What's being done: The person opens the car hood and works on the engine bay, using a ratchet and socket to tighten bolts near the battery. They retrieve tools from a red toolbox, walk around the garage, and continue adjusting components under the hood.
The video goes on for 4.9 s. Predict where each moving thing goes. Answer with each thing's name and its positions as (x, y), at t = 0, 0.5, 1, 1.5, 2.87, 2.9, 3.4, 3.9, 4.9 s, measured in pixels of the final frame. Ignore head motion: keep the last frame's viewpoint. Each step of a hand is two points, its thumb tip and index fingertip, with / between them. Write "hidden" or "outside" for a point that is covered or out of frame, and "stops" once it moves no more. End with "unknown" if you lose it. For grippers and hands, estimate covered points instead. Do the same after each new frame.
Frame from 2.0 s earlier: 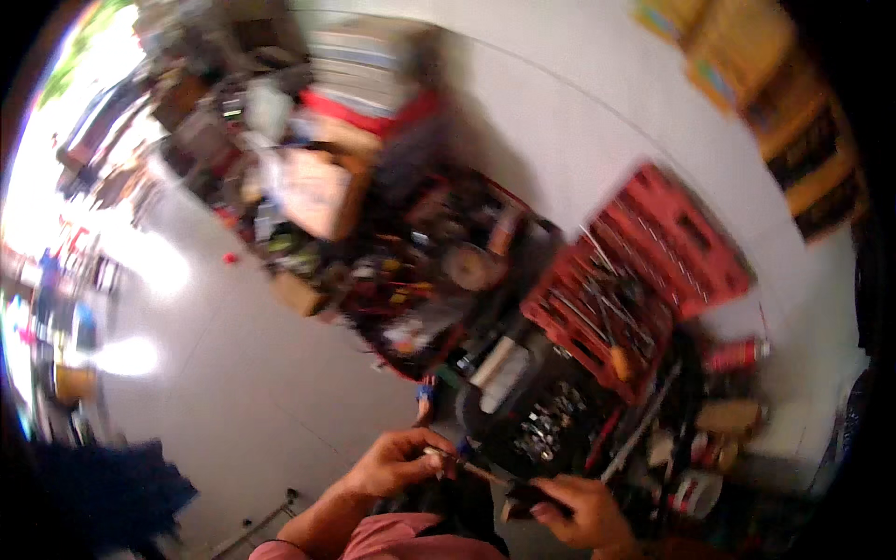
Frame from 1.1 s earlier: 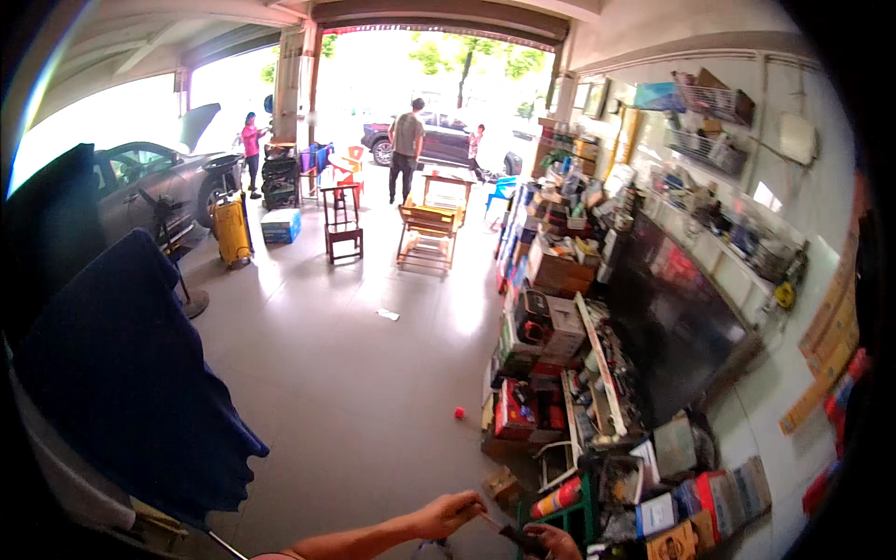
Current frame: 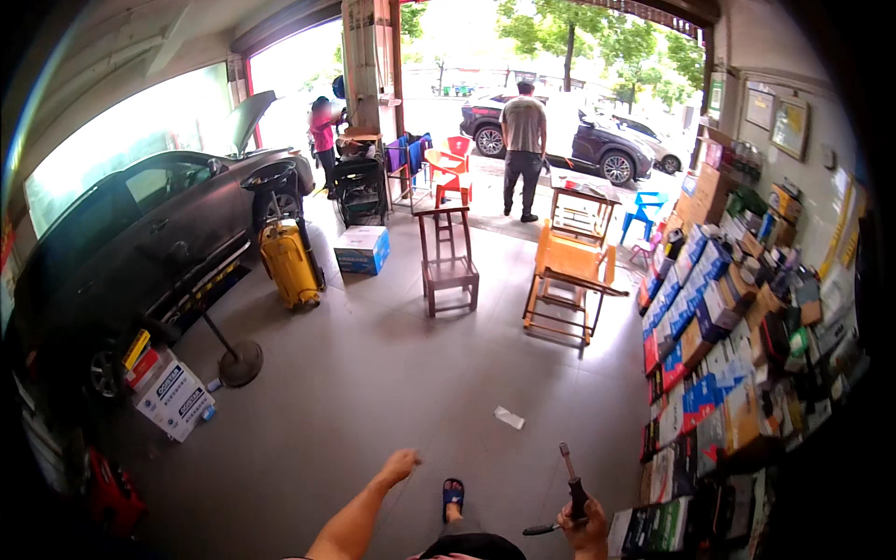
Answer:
black-handled socket driver with ratchet: (577, 493) (494, 379) (468, 295) (451, 242) (374, 164) (369, 165) (334, 162) (331, 152) (332, 136)
left hand: (414, 454)/(418, 463) (355, 409)/(361, 416) (354, 245)/(358, 247) (359, 243)/(362, 243) (327, 194)/(329, 194) (324, 194)/(325, 194) (312, 171)/(314, 171) (298, 159)/(299, 159) (297, 155)/(297, 157)
right hand: (588, 501)/(574, 495) (488, 391)/(492, 391) (453, 371)/(453, 374) (444, 248)/(448, 248) (375, 164)/(375, 166) (372, 164)/(372, 166) (336, 161)/(336, 163) (333, 151)/(335, 151) (336, 133)/(335, 136)

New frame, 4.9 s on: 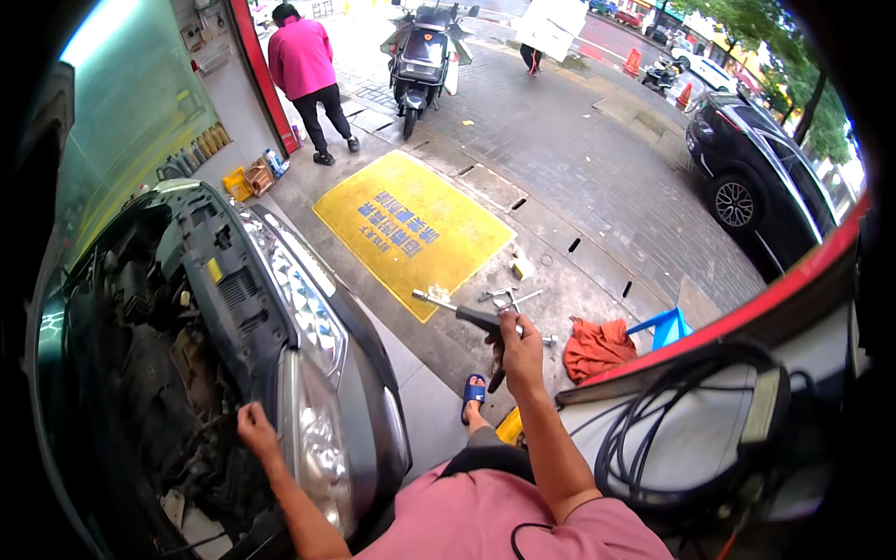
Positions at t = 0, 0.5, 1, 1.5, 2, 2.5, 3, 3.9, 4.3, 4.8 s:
black-handled socket driver with ratchet: (473, 316) (553, 250) (502, 375) (500, 288) (504, 238) (500, 249) (540, 195) (432, 159) (339, 160) (338, 113)
small yellow cardboard box: (521, 269) (521, 269) (521, 269) (521, 269) (521, 269) (512, 263) (540, 172) (458, 150) (358, 155) (319, 110)
clear plastic wrapper: hidden hidden hidden hidden hidden hidden hidden hidden (383, 164) (307, 149)
left hand: (254, 404)/(256, 405) (361, 337)/(361, 344) (407, 204)/(401, 207) (500, 207)/(495, 209) (512, 265)/(505, 259) (507, 265)/(505, 263) (524, 177)/(526, 186) (457, 145)/(458, 152) (396, 156)/(393, 157) (291, 153)/(298, 151)
right hand: (508, 312)/(496, 320) (553, 254)/(546, 257) (481, 366)/(477, 368) (489, 282)/(490, 290) (500, 230)/(499, 231) (500, 239)/(496, 241) (532, 178)/(530, 191) (448, 146)/(441, 155) (346, 154)/(354, 166) (323, 104)/(322, 114)

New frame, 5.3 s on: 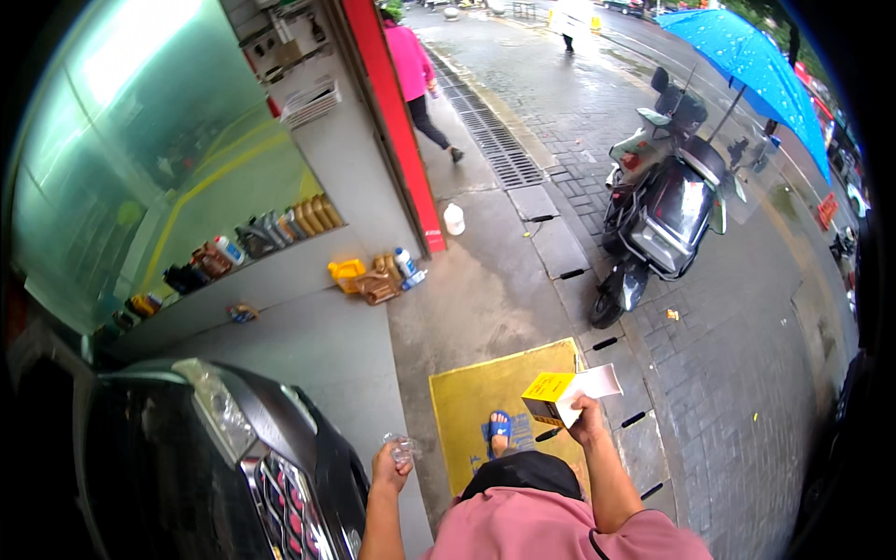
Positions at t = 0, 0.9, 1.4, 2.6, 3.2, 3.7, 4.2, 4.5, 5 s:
black-handled socket driver with ratchet: (552, 433) hidden hidden (281, 449) (248, 461) (226, 461) (183, 398) (146, 411) (174, 453)
small yellow cardboard box: (556, 398) (505, 254) (393, 281) (269, 481) outside stops
left hand: (396, 442)/(402, 442) (426, 262)/(429, 261) (430, 268)/(431, 270) (274, 459)/(266, 464) outside outside (213, 503)/(209, 509) (216, 500)/(215, 507) (213, 498)/(211, 502)
right hand: (575, 406)/(562, 387) (520, 252)/(516, 246) (411, 286)/(410, 291) (267, 471)/(280, 468) (248, 461)/(255, 459) (218, 454)/(228, 454) (179, 388)/(183, 385) (143, 402)/(141, 397) (173, 457)/(171, 453)

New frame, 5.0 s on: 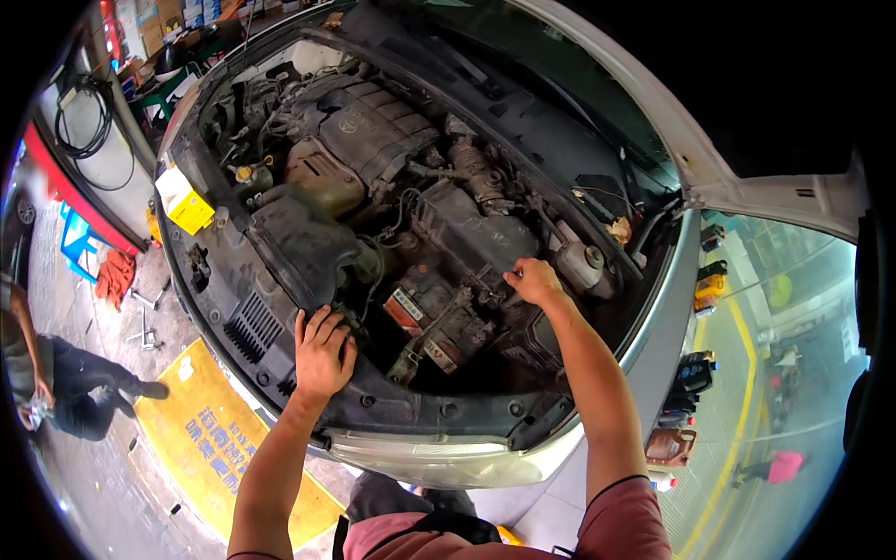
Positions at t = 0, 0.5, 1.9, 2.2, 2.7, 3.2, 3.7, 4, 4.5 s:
black-handled socket driver with ratchet: (511, 281) (488, 279) (485, 289) (495, 285) (502, 273) (505, 265) hidden hidden hidden
left hand: (350, 341)/(348, 329) (354, 339)/(349, 331) (349, 341)/(344, 334) (356, 338)/(352, 332) (362, 333)/(355, 325) (365, 330)/(357, 323) (357, 336)/(340, 324) (389, 487)/(383, 486) (504, 550)/(509, 549)
right hand: (506, 276)/(518, 273) (485, 275)/(496, 272) (485, 288)/(481, 283) (507, 296)/(493, 276) (494, 276)/(498, 265) (497, 263)/(506, 258) (475, 249)/(479, 240) (441, 222)/(445, 212) (458, 235)/(467, 232)

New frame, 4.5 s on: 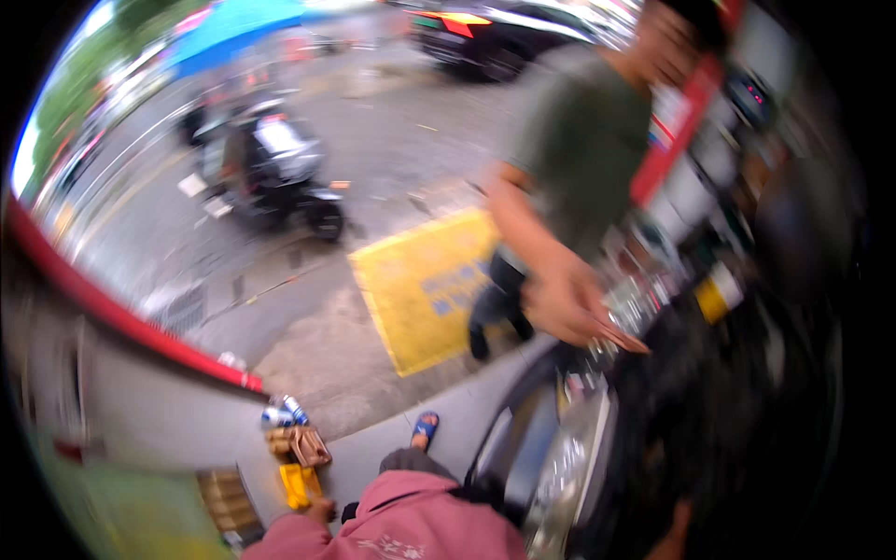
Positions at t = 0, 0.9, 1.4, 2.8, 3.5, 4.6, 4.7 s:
left hand: (334, 497)/(331, 501) (367, 441)/(362, 442) (501, 390)/(499, 389) (635, 495)/(639, 499) stops
right hand: (680, 487)/(678, 494) (680, 504)/(676, 513) (658, 490)/(662, 493) (667, 499)/(664, 514) (660, 503)/(665, 505) (668, 491)/(671, 495) (667, 492)/(671, 496)

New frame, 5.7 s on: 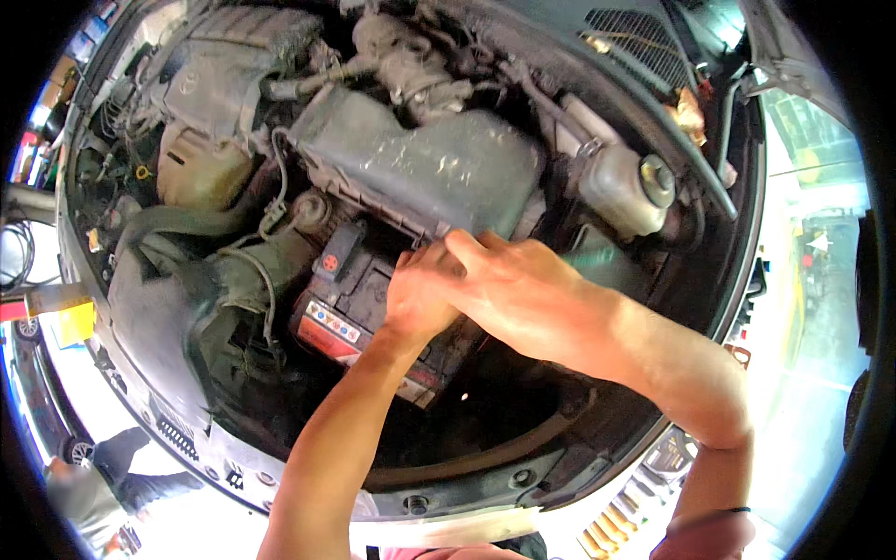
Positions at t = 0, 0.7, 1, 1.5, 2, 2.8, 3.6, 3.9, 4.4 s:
black-handled socket driver with ratchet: (469, 269) (441, 248) (444, 246) (446, 239) (438, 246) (587, 228) (594, 226) (586, 228) (592, 213)
left hand: (462, 280)/(458, 258) (451, 270)/(445, 246) (447, 275)/(447, 252) (446, 270)/(444, 243) (448, 272)/(446, 247) (431, 274)/(441, 252) (437, 274)/(445, 255) (435, 276)/(443, 256) (446, 273)/(448, 257)
right hand: (484, 297)/(467, 277) (468, 273)/(463, 259) (461, 268)/(455, 254) (460, 271)/(458, 255) (453, 271)/(443, 254) (609, 211)/(610, 210) (618, 208)/(617, 210) (618, 210)/(616, 212) (624, 198)/(623, 202)

